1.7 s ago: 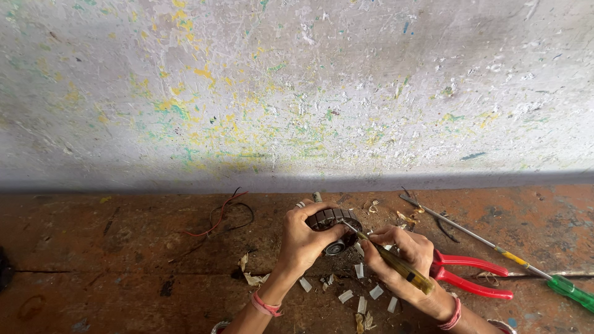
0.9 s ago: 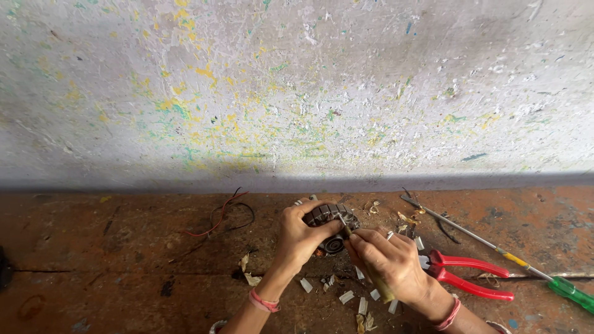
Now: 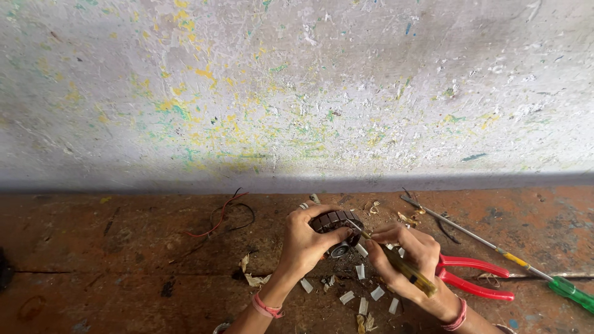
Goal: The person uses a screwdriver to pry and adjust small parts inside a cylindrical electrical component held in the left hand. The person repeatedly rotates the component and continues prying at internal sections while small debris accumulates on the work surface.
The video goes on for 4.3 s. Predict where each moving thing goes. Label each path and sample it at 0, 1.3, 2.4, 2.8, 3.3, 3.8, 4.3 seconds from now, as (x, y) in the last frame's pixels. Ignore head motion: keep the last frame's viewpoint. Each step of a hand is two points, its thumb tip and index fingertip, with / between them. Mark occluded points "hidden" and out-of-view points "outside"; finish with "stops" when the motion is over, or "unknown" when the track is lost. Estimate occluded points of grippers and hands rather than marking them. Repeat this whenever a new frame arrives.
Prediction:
round motor stator with copper windings: (335, 230) (336, 230) (338, 228) (337, 230) (345, 238) stops
yellow-handled screwdriver: (395, 261) (384, 258) (380, 257) (378, 269) (389, 258) (419, 254) (412, 253)
left hand: (348, 233)/(345, 216) (347, 230)/(343, 215) (349, 231)/(342, 211) (346, 231)/(342, 213) (358, 246)/(356, 230) (358, 239)/(353, 220) (356, 239)/(348, 223)
right hand: (373, 243)/(379, 242) (365, 237)/(363, 243) (355, 239)/(349, 234) (358, 249)/(356, 242) (362, 236)/(364, 228) (386, 224)/(383, 224) (376, 236)/(377, 234)

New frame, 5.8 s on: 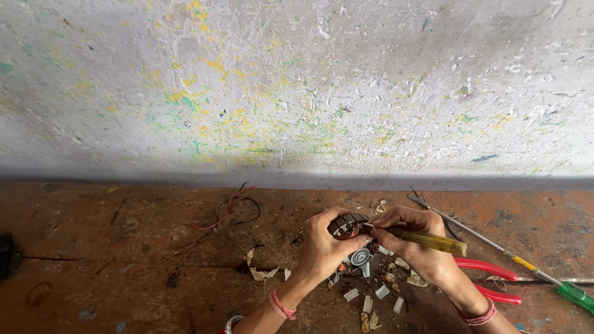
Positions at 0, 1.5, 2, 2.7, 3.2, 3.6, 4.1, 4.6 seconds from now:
yellow-handled screwdriver: (418, 238) (401, 253) (425, 255) (409, 261) (405, 266) (410, 261) (408, 263) (403, 263)
right hand: (376, 233)/(375, 230) (366, 229)/(370, 232) (386, 225)/(384, 233) (373, 240)/(379, 235) (370, 244)/(377, 237) (371, 238)/(380, 235) stops

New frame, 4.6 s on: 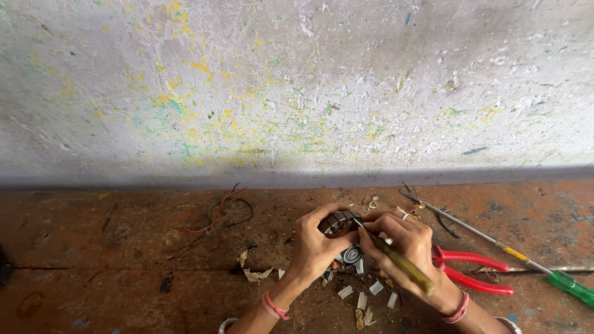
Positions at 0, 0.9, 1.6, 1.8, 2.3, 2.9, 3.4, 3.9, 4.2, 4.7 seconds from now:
yellow-handled screwdriver: (396, 258) (418, 235) (388, 264) (404, 259) (420, 227) (413, 224) (401, 220) (412, 216) (426, 211) (394, 239)
small white plastic slot insert: hidden hidden hidden hidden hidden hidden hidden (366, 210) (396, 237) hidden
left hand: (356, 235)/(350, 213) (358, 236)/(348, 213) (358, 235)/(348, 216) (356, 235)/(350, 217) (342, 232)/(345, 214) (360, 246)/(338, 200) (359, 273)/(350, 199) (357, 266)/(344, 198) (351, 268)/(345, 194) (357, 262)/(334, 191)
right hand: (363, 231)/(369, 229) (383, 214)/(383, 214) (361, 229)/(367, 231) (372, 226)/(374, 233) (382, 209)/(373, 212) (375, 206)/(368, 206) (363, 216)/(360, 208) (375, 213)/(376, 209) (397, 226)/(394, 228) (357, 238)/(366, 229)

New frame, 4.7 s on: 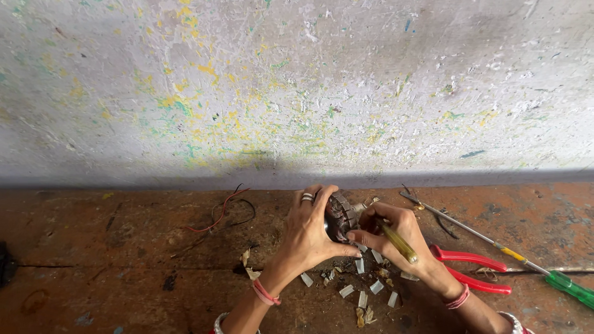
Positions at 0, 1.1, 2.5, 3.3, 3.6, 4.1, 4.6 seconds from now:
yellow-handled screwdriver: (393, 237) (393, 230) (383, 260) (389, 252) (387, 248) (394, 233) (395, 232)
left hand: (355, 259)/(334, 189) (345, 223)/(343, 204) (345, 221)/(338, 208) (343, 224)/(343, 209) stops
right hand: (356, 236)/(365, 227) (370, 222)/(369, 214) (358, 239)/(360, 234) (364, 233)/(364, 231) (361, 232)/(361, 226) (366, 224)/(364, 218) (367, 223)/(365, 220)

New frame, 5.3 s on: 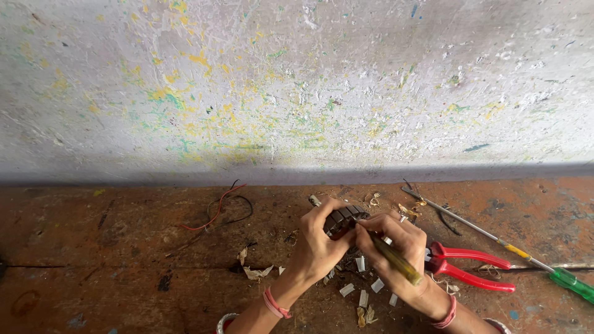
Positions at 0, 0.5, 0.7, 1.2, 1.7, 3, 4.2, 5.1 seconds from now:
yellow-handled screwdriver: (388, 252) (383, 264) (388, 235) (427, 224) (396, 257) (382, 238) (384, 268) (391, 230)
left hand: (355, 226)/(350, 214) (360, 232)/(359, 216) (357, 227)/(353, 212) (338, 229)/(337, 208) (345, 230)/(341, 207) (344, 224)/(339, 211) (342, 227)/(337, 208) (343, 224)/(341, 211)
right hand: (363, 229)/(365, 228) (359, 235)/(362, 232) (362, 226)/(360, 223) (400, 206)/(400, 207) (376, 239)/(382, 240) (365, 225)/(361, 226) (370, 256)/(365, 242) (361, 217)/(362, 220)

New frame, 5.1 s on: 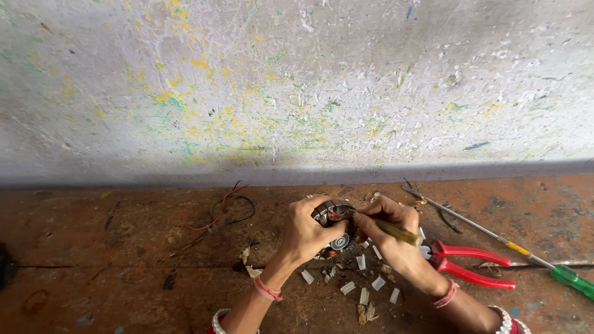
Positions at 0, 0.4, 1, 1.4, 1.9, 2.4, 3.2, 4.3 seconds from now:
yellow-handled screwdriver: (387, 228) (379, 241) (392, 242) (395, 242) (401, 237) (402, 232) (382, 234) (378, 244)
left hand: (340, 223)/(339, 210) (339, 225)/(336, 198) (338, 224)/(338, 207) stops
right hand: (358, 215)/(358, 218) (362, 227)/(359, 228) (367, 234)/(369, 230) (370, 231)/(373, 227) (370, 230)/(369, 229) (372, 229)/(373, 225) (360, 228)/(356, 227) (361, 228)/(362, 231)

